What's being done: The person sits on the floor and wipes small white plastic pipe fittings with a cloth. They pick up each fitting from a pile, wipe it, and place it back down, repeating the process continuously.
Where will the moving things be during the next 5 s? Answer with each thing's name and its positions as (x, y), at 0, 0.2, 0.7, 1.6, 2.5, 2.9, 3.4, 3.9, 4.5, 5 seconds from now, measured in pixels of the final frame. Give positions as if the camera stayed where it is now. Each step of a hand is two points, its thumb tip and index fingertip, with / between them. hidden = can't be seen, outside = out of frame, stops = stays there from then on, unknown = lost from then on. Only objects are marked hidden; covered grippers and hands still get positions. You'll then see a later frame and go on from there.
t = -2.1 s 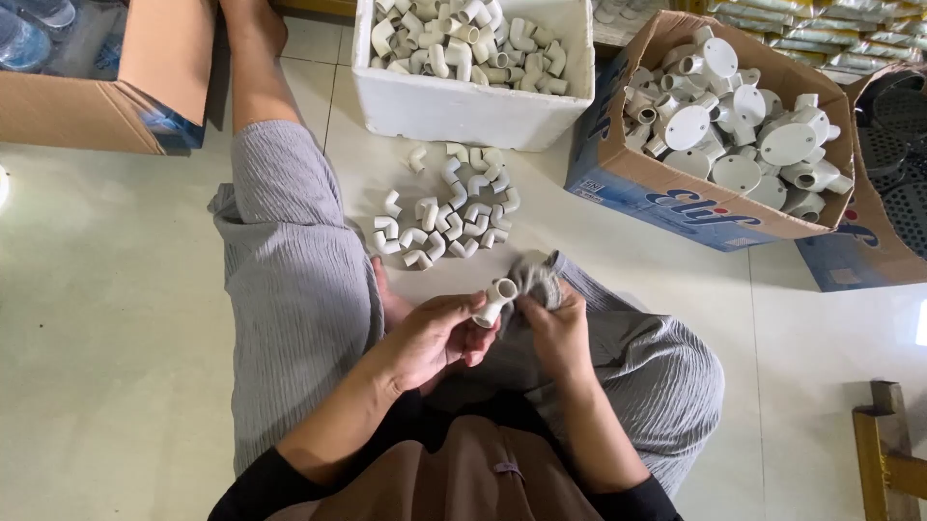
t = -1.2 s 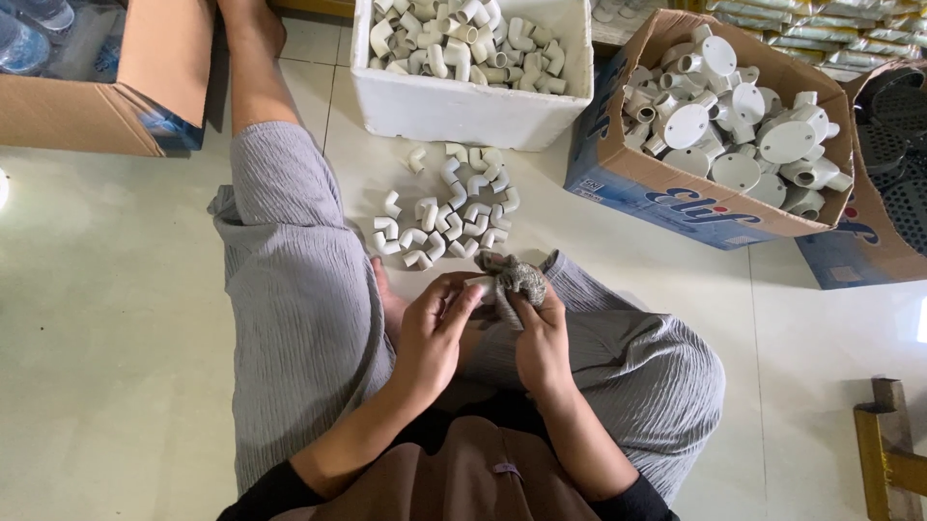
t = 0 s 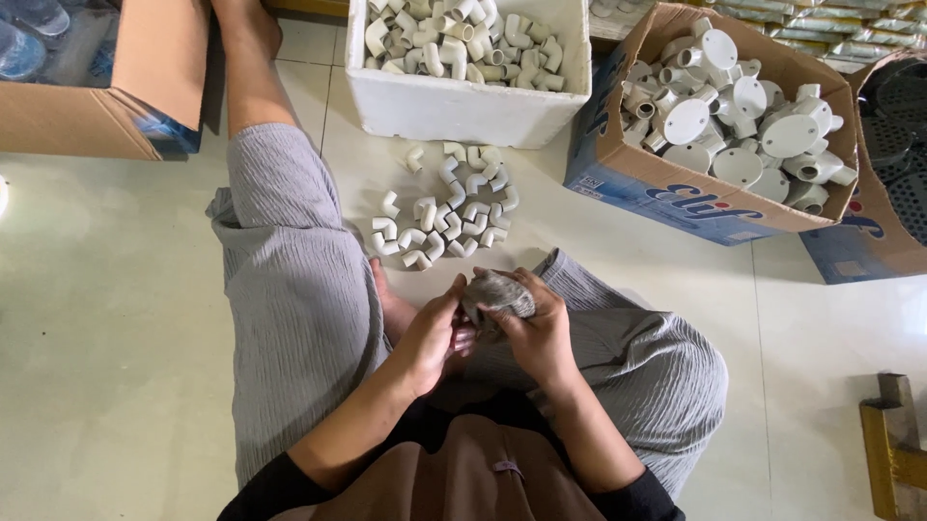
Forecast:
gray wiping cloth: (497, 297) (516, 293) (500, 289) (551, 170) (504, 266) (471, 259) (476, 255) (494, 252) (491, 242) (506, 246)
white plastic elbow fitting: (388, 204) (388, 204) (388, 204) (377, 193) (505, 249) (477, 233) hidden hidden (488, 236) (507, 222)
left hand: (463, 275)/(475, 321) (462, 268)/(464, 316) (483, 294)/(468, 287) (400, 201)/(384, 200) (491, 270)/(497, 245) (467, 241)/(475, 240) (483, 264)/(470, 250) (481, 244)/(481, 257) (481, 236)/(483, 249) (510, 235)/(493, 244)
right hand: (473, 300)/(483, 278) (515, 274)/(504, 267) (479, 298)/(491, 271) (574, 142)/(546, 147) (516, 236)/(516, 232) (487, 246)/(483, 222) (499, 244)/(477, 233) (494, 254)/(488, 261) (476, 267)/(493, 236) (493, 246)/(495, 255)

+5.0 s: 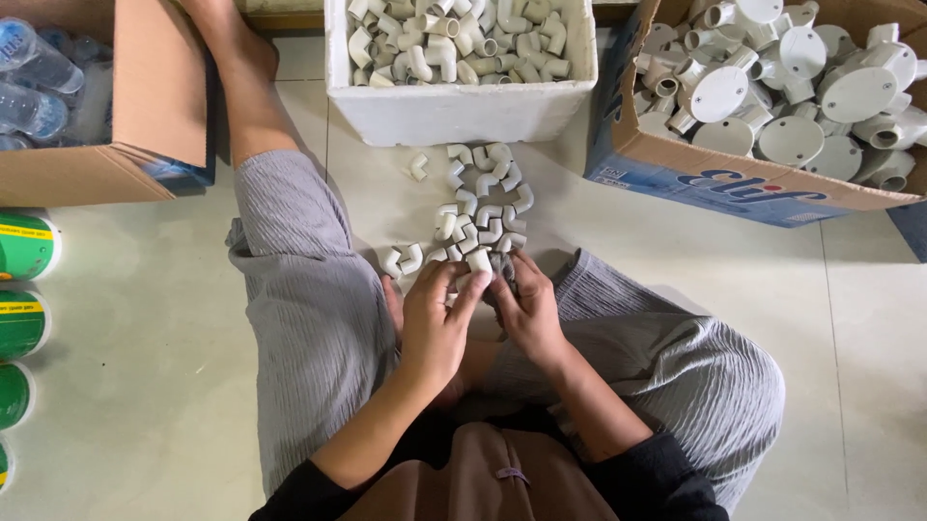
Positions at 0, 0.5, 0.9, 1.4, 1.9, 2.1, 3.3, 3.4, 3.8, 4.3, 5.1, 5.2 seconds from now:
gray wiping cloth: (501, 269) (481, 264) (470, 253) (483, 267) (490, 315) (499, 305) (484, 276) (499, 256) (498, 233) (531, 257) (503, 240) (464, 249)
white plastic elbow fitting: (478, 262) (460, 260) (452, 267) (465, 271) (472, 272) (477, 266) hidden hidden hidden hidden hidden hidden
white plastic elbow fitting: (419, 166) (419, 166) (419, 166) (419, 166) (419, 166) (419, 166) (427, 177) (435, 178) (482, 242) (411, 81) hidden hidden
white plastic elbow fitting: (391, 263) (391, 263) (391, 263) (391, 263) (391, 263) (391, 263) (391, 263) (391, 263) (391, 263) (391, 263) (444, 250) (443, 230)
left hand: (492, 268)/(480, 274) (478, 259)/(472, 256) (462, 267)/(458, 264) (460, 271)/(454, 255) (482, 277)/(484, 259) (484, 267)/(486, 251) (432, 188)/(415, 181) (437, 192)/(422, 181) (489, 257)/(476, 234) (420, 82)/(405, 79) (449, 250)/(442, 249) (460, 256)/(462, 246)
right hand: (486, 272)/(490, 279) (469, 285)/(476, 250) (473, 291)/(475, 251) (483, 282)/(486, 249) (474, 288)/(467, 296) (507, 260)/(480, 290) (488, 255)/(487, 250) (507, 235)/(505, 230) (498, 250)/(504, 230) (546, 225)/(533, 239) (507, 241)/(503, 229) (477, 258)/(472, 237)

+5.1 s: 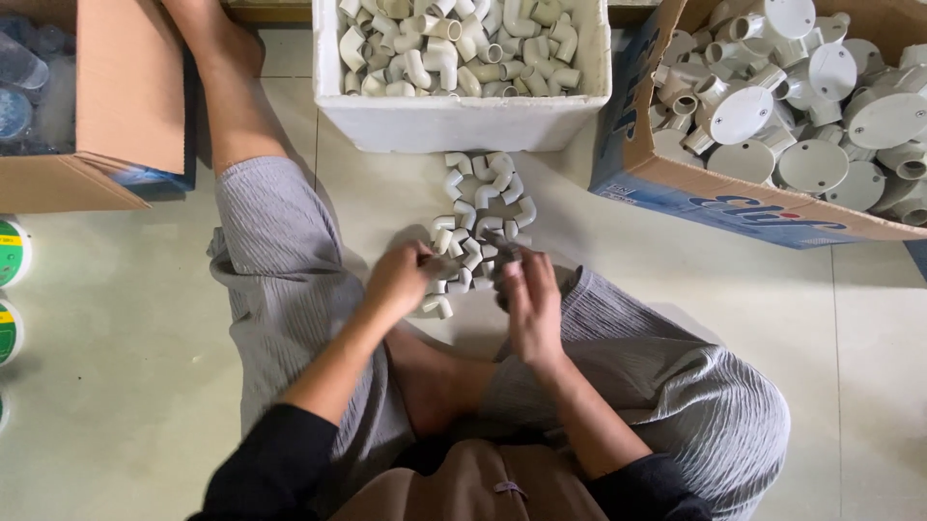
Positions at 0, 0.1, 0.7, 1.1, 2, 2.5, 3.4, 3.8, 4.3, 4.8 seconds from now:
gray wiping cloth: (503, 263) (461, 271) (454, 296) (488, 309) (466, 293) (466, 302) (485, 311) (514, 339) (538, 278) (517, 277)
white plastic elbow fitting: (439, 266) (438, 249) (442, 272) (469, 292) (453, 296) (451, 310) (466, 298) (473, 292) hidden hidden
left hand: (444, 266)/(437, 263) (456, 277)/(458, 263) (447, 260)/(452, 282) (470, 290)/(471, 274) (458, 277)/(472, 284) (450, 281)/(448, 278) (469, 303)/(463, 306) (449, 268)/(444, 252) (433, 224)/(425, 223) (463, 273)/(448, 268)
right hand: (507, 265)/(502, 250) (474, 282)/(469, 258) (451, 313)/(457, 283) (495, 280)/(477, 301) (465, 305)/(462, 271) (463, 326)/(455, 278) (468, 323)/(479, 301) (507, 310)/(494, 319) (546, 258)/(524, 250) (504, 268)/(516, 251)

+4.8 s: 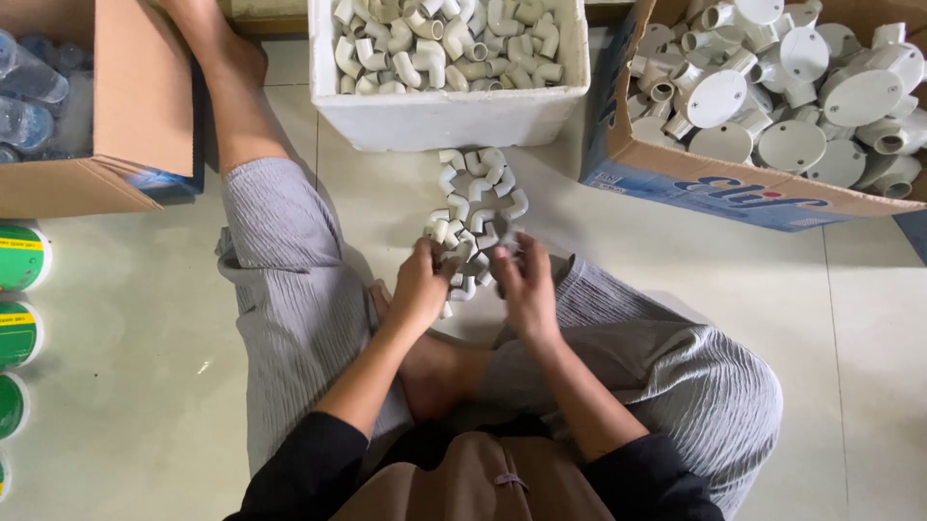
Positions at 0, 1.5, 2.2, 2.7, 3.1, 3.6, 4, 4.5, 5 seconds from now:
gray wiping cloth: (508, 260) (514, 304) (484, 258) (465, 260) (437, 269) (450, 272) (453, 272) (475, 260) (497, 286)
white plastic elbow fitting: (446, 258) (489, 274) (451, 256) (445, 239) (429, 238) (437, 251) (441, 244) (437, 249) (413, 61)
left hand: (456, 260)/(442, 256) (486, 230)/(491, 272) (430, 260)/(438, 253) (441, 258)/(445, 256) (428, 247)/(430, 235) (429, 226)/(439, 230) (427, 237)/(442, 228) (444, 270)/(436, 231) (400, 52)/(407, 35)
right hand: (494, 252)/(506, 237) (512, 267)/(487, 284) (488, 214)/(476, 232) (457, 251)/(457, 244) (440, 255)/(435, 235) (447, 261)/(448, 264) (432, 278)/(452, 255) (464, 255)/(477, 234) (501, 270)/(490, 274)

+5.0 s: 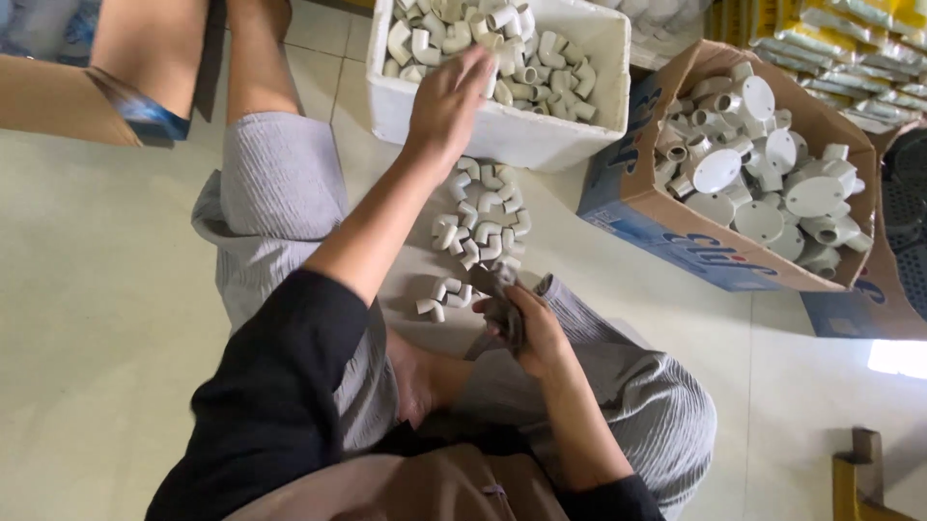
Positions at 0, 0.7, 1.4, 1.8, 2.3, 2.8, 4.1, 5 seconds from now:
gray wiping cloth: (500, 300) (519, 292) (498, 303) (490, 309) (516, 281) (503, 281) (497, 287) (512, 283)
white plastic elbow fitting: (446, 237) (458, 233) (484, 273) (478, 273) (487, 276) (477, 281) stops
left hand: (488, 58)/(485, 42) (462, 237)/(447, 225) (489, 282)/(485, 262) (489, 284)/(487, 259) (480, 270)/(488, 265) (493, 294)/(485, 265) (485, 273)/(486, 289) (492, 285)/(488, 264)
right hand: (508, 284)/(495, 286) (540, 277)/(530, 275) (501, 281)/(491, 285) (504, 291)/(495, 293) (514, 292)/(519, 277) (514, 278)/(503, 280) (484, 295)/(494, 273) (496, 290)/(507, 287)

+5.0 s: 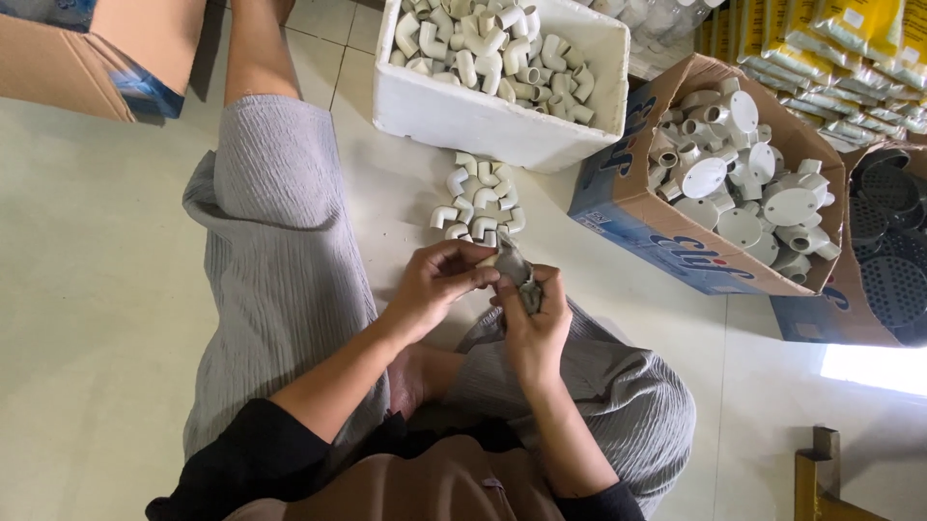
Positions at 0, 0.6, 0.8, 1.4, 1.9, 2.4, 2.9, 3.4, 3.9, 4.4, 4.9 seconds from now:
gray wiping cloth: (517, 274) (511, 286) (544, 332) (507, 312) (533, 277) (522, 297) (518, 318) (549, 316) (541, 305) (515, 288) (533, 312)
white plastic elbow fitting: (488, 262) (505, 291) (526, 306) hidden hidden hidden hidden hidden hidden hidden hidden
white plastic elbow fitting: (442, 216) (442, 216) (442, 216) (471, 236) (498, 255) (517, 293) (500, 289) (524, 288) (526, 302) (508, 282) (509, 299)
left hand: (498, 275)/(494, 254) (510, 307)/(503, 291) (521, 322)/(517, 300) (475, 174)/(462, 179) (486, 262)/(480, 241) (516, 309)/(512, 285) (507, 305)/(498, 277) (523, 304)/(515, 271) (525, 321)/(523, 289) (508, 289)/(519, 257) (509, 291)/(508, 272)
right hand: (502, 280)/(512, 278) (515, 269)/(509, 266) (529, 281)/(512, 312) (519, 289)/(494, 298) (552, 278)/(541, 268) (531, 272)/(519, 261) (519, 287)/(506, 288) (544, 305)/(526, 298) (560, 279)/(537, 278) (519, 294)/(519, 272) (517, 300)/(522, 300)

